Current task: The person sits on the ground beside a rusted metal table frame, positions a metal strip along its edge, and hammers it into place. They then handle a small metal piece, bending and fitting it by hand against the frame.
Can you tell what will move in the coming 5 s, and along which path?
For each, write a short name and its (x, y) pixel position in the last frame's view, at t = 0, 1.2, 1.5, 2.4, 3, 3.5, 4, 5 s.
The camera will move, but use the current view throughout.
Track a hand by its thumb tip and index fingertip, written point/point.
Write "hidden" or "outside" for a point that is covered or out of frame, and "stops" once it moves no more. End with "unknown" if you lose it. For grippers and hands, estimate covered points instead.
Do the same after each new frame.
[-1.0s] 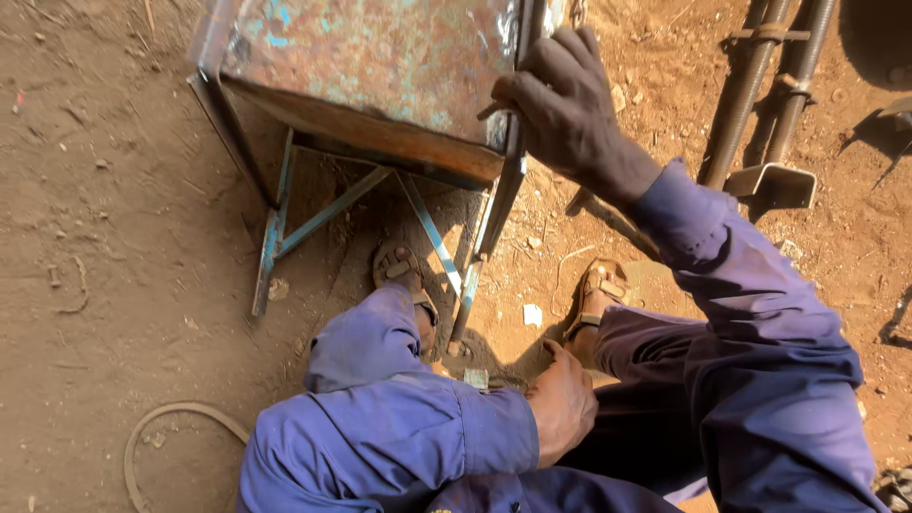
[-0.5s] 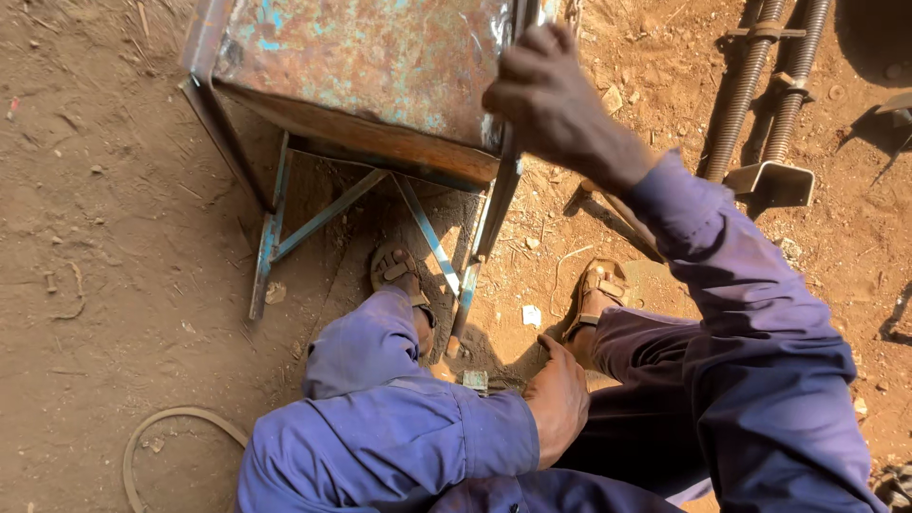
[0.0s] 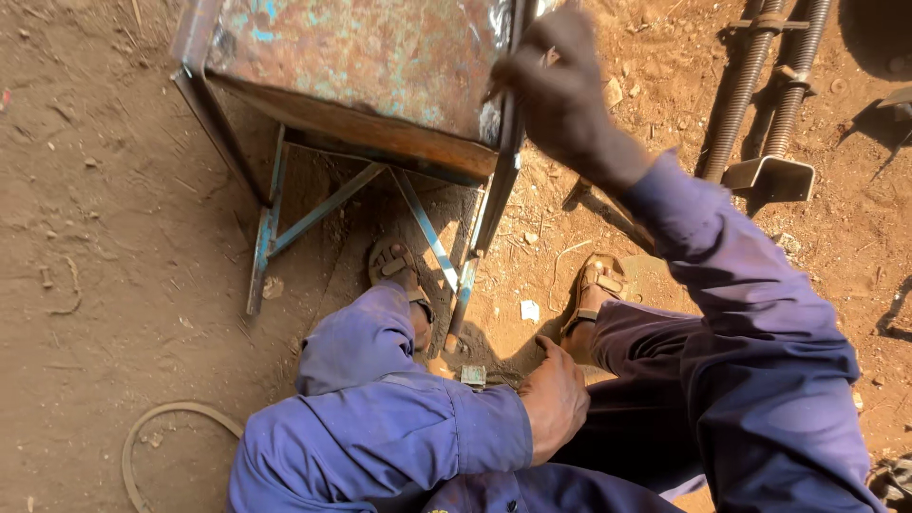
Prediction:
short thin metal rod: (494, 91) (684, 314) (642, 319) (623, 266) (633, 259) (626, 256) (631, 260) (625, 263)
left hand: (560, 412)/(571, 377) (566, 352)/(586, 315) (623, 333)/(629, 312) (598, 274)/(606, 257) (592, 260)/(598, 248) (590, 258)/(594, 242) (593, 261)/(598, 247) (620, 260)/(608, 252)
right hand: (490, 85)/(488, 95) (693, 306)/(704, 308) (669, 327)/(666, 320) (654, 281)/(650, 266) (655, 275)/(661, 262) (658, 274)/(674, 274) (654, 281)/(672, 267) (625, 276)/(622, 263)

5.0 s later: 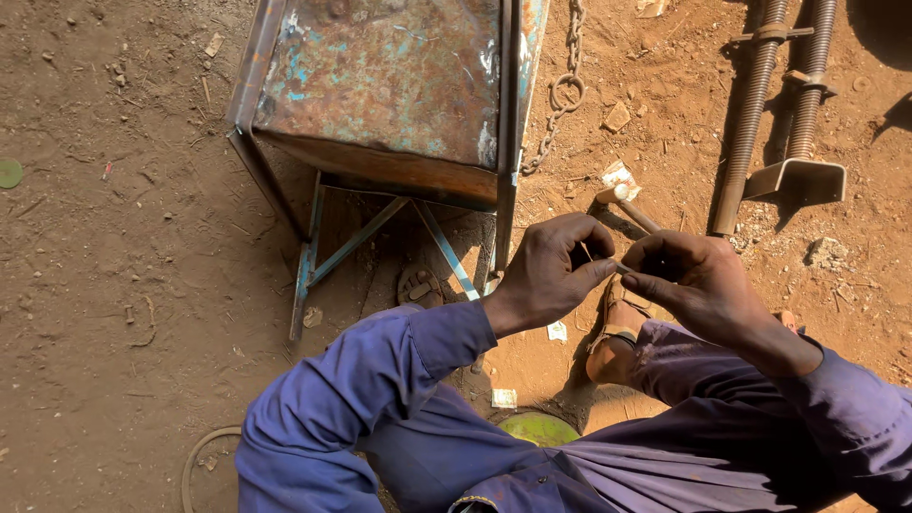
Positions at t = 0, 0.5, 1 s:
short thin metal rod: (621, 268) (607, 250) (609, 252)
left hand: (612, 263)/(600, 256) (579, 246)/(580, 237) (572, 251)/(574, 237)
right hand: (625, 281)/(624, 270) (634, 266)/(633, 256) (639, 266)/(639, 250)

